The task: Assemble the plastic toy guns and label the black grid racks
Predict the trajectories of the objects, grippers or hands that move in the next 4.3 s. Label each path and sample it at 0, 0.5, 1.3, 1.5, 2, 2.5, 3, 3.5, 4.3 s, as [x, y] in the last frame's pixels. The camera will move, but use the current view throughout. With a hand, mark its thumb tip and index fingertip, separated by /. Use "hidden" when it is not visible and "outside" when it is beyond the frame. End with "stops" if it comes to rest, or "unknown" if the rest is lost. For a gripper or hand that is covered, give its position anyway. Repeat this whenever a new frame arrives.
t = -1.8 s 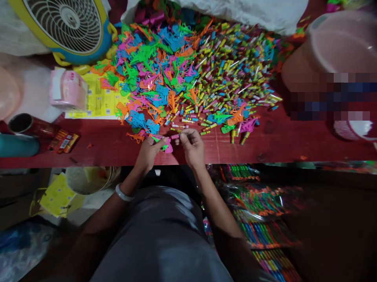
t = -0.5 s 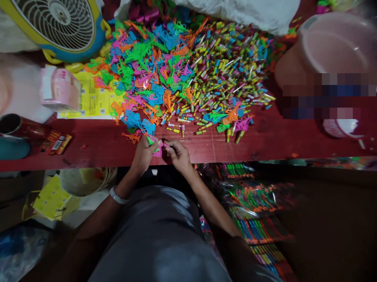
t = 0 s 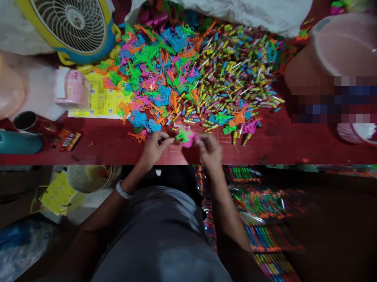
pink and green toy gun: [185, 138] [216, 118] [216, 118] [216, 118] [216, 118] [216, 118] [216, 118] hidden hidden
blue toy gun: [154, 125] [156, 129] [165, 134] [164, 129] [163, 142] [161, 140] [161, 139] [218, 123] [218, 123]
yellow foil-wrapped barrel tube: [207, 133] [207, 133] [211, 142] [205, 138] [176, 142] [176, 145] [173, 151] [216, 137] [216, 137]
blue toy gun: [139, 119] [139, 119] [139, 119] [139, 119] [139, 119] [139, 119] [139, 119] [140, 122] [165, 146]
left hand: [170, 139]/[165, 138] [154, 131]/[156, 122] [164, 142]/[163, 131] [163, 135]/[164, 134] [172, 141]/[167, 142] [170, 138]/[165, 141] [170, 139]/[166, 141] [145, 123]/[141, 124] [170, 140]/[168, 138]
right hand: [197, 139]/[195, 138] [180, 132]/[180, 132] [209, 142]/[209, 138] [202, 139]/[203, 140] [171, 144]/[170, 142] [172, 146]/[170, 144] [172, 153]/[168, 149] [185, 138]/[184, 128] [168, 141]/[167, 139]

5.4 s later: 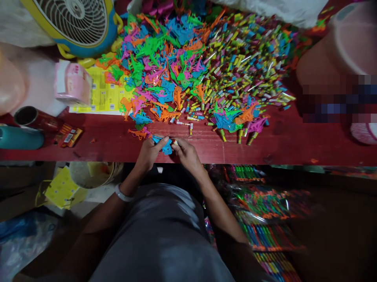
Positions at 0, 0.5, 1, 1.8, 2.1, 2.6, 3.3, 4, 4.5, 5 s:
blue toy gun: [164, 145] [162, 147] [226, 116] [219, 119] stops
yellow foil-wrapped barrel tube: [176, 143] [172, 153] [188, 145] [214, 133] stops
blue toy gun: [142, 119] [142, 119] [143, 120] [157, 133] [158, 136] [160, 141] [161, 142] [197, 113] stops
pink foil-wrapped barrel tube: [191, 129] [191, 129] [191, 129] [173, 141] [169, 145] [173, 140] [170, 149] [191, 125] stops
pink and orange toy gun: [140, 133] [140, 133] [140, 133] [140, 133] [140, 133] [140, 133] [140, 133] [151, 142] [161, 139] [159, 142]
pink foil-wrapped barrel tube: [183, 123] [183, 123] [183, 123] [183, 123] [183, 123] [183, 123] [183, 123] [172, 135] [176, 141] [169, 141]
left hand: [172, 137]/[167, 144] [172, 141]/[164, 148] [148, 123]/[149, 121] [157, 126]/[155, 131] unknown
right hand: [171, 144]/[167, 143] [167, 154]/[169, 158] [211, 128]/[213, 120] [164, 139]/[165, 142] [163, 146]/[164, 147] [169, 139]/[168, 139] [168, 149]/[166, 149] [174, 135]/[173, 134] [169, 140]/[170, 146] [168, 141]/[165, 138]

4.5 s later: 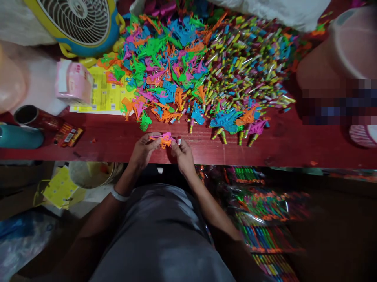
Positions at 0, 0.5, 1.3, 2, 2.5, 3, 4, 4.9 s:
blue toy gun: [198, 114] [198, 114] [198, 114] [198, 114] [198, 114] [220, 110] hidden hidden
pink and orange toy gun: [163, 139] [161, 143] [201, 123] hidden hidden hidden hidden hidden
pink foil-wrapped barrel tube: [179, 142] [172, 142] [217, 131] hidden hidden hidden hidden hidden
left hand: [164, 140]/[161, 138] [165, 139]/[163, 140] [162, 129]/[157, 124] [158, 125]/[150, 113] [157, 125]/[149, 112] [156, 125]/[150, 113] [161, 129]/[150, 112] [162, 127]/[147, 108]
right hand: [170, 141]/[171, 147] [170, 141]/[166, 139] [202, 135]/[202, 128] [261, 105]/[270, 93] [204, 117]/[205, 107] [218, 115]/[219, 106] [149, 74]/[153, 63] [188, 85]/[194, 71]

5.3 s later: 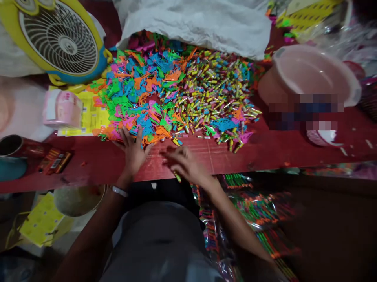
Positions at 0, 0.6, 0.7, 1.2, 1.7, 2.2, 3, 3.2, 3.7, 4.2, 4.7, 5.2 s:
orange toy gun: hidden [155, 143] [155, 143] [155, 148] [153, 153] [155, 162] [156, 161] [155, 159] [162, 152] [156, 157] [159, 158] [214, 125]
yellow foil-wrapped barrel tube: [177, 175] [183, 157] [182, 154] [184, 156] [175, 154] [171, 162] [170, 162] [170, 164] [171, 172] [173, 160] [172, 167] [222, 140]
left hand: [153, 143]/[140, 127] [153, 149]/[142, 133] [154, 151]/[150, 137] [156, 153]/[159, 149] [148, 148]/[148, 157] [164, 160]/[159, 163] [161, 155]/[159, 158] [161, 156]/[158, 158] [169, 156]/[166, 158] [161, 152]/[158, 154] [165, 153]/[163, 155] [160, 139]/[166, 135]
right hand: [172, 162]/[169, 150] [185, 156]/[179, 149] [182, 157]/[177, 153] [181, 155]/[178, 153] [170, 154]/[170, 151] [164, 163]/[165, 161] [164, 162]/[164, 161] [165, 165]/[163, 162] [169, 173]/[165, 171] [172, 162]/[169, 157] [173, 165]/[167, 158] [180, 142]/[175, 136]

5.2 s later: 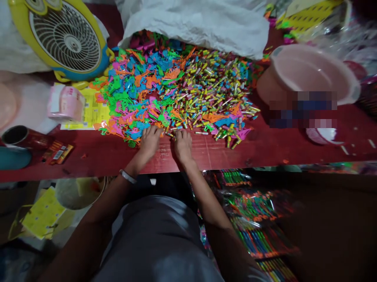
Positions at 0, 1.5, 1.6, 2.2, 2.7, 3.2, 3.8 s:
orange toy gun: hidden [152, 155] [153, 155] [151, 155] [208, 120] [205, 127] [205, 127]
blue-tipped foil barrel tube: hidden [168, 153] [167, 154] [166, 157] [178, 145] [191, 133] [191, 133]
green and pink toy gun: hidden [163, 133] [163, 133] [163, 133] [163, 133] [160, 142] [150, 150]
left hand: [158, 135]/[164, 131] [160, 149]/[159, 151] [161, 150]/[160, 153] [162, 151]/[159, 155] [149, 138]/[145, 132] [164, 145]/[159, 137] [157, 147]/[156, 148]
right hand: [178, 138]/[173, 133] [163, 153]/[160, 149] [162, 154]/[158, 150] [164, 159]/[157, 153] [197, 136]/[198, 126] [167, 147]/[165, 147] [161, 151]/[158, 151]

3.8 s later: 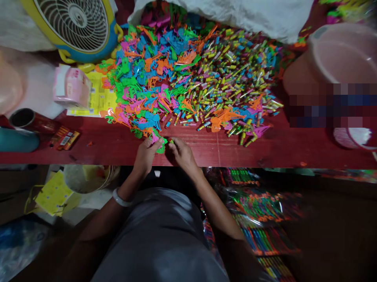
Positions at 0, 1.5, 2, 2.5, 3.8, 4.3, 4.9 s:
green and pink toy gun: [158, 142] [218, 113] [218, 113] [218, 113] [218, 113] [218, 113] hidden
blue toy gun: hidden [152, 123] [152, 123] [152, 123] [158, 143] [157, 144] [212, 116]
shiny foil-wrapped barrel tube: hidden hidden hidden [167, 120] [175, 141] [173, 144] [206, 130]
left hand: [166, 139]/[163, 140] [149, 132]/[147, 128] [145, 132]/[144, 126] [142, 131]/[143, 123] [163, 136]/[158, 141] [165, 138]/[157, 145] [137, 132]/[134, 125]
right hand: [169, 144]/[166, 143] [177, 121]/[180, 118] [166, 123]/[160, 116] [161, 124]/[164, 122] [167, 141]/[169, 141] [167, 145]/[166, 143] [199, 130]/[199, 121]

